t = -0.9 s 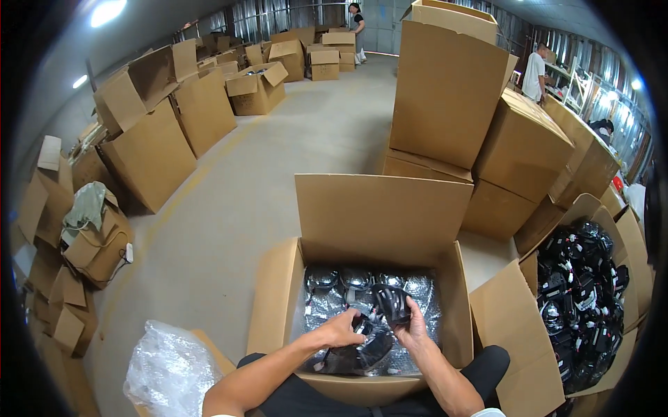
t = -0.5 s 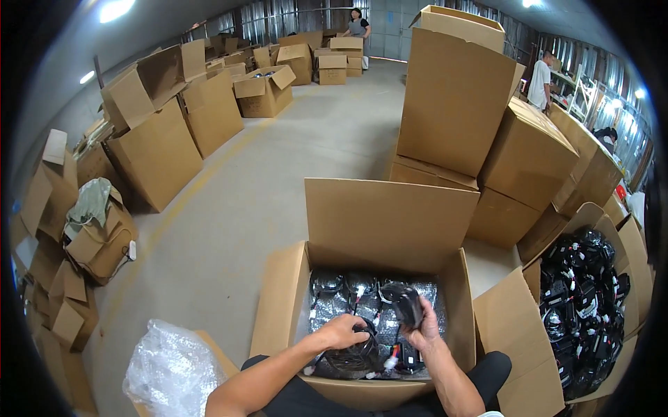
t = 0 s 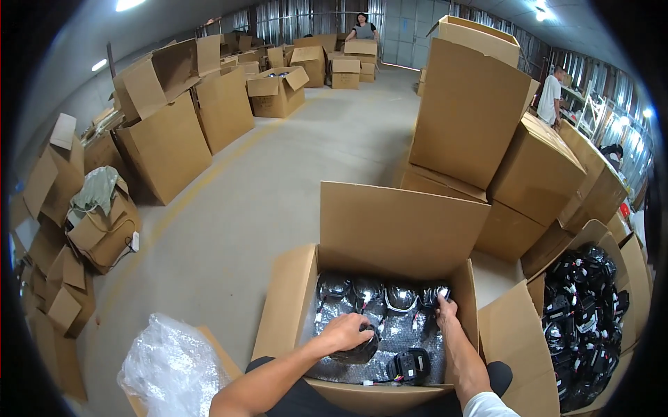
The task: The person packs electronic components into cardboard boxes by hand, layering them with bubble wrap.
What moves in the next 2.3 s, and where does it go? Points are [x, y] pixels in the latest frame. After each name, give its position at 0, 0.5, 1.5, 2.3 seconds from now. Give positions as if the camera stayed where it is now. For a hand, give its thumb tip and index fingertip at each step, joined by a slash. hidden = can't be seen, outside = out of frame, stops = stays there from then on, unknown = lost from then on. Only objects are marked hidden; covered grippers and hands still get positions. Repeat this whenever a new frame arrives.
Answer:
black glossy electronic component: [358, 343] [368, 329] [391, 308] [392, 318]
left hand: [372, 333]/[366, 324] [374, 327]/[365, 313] [373, 294]/[353, 283] [378, 308]/[375, 306]
right hand: [438, 294]/[439, 296] [430, 304]/[442, 293] [416, 300]/[404, 289] [414, 305]/[399, 297]

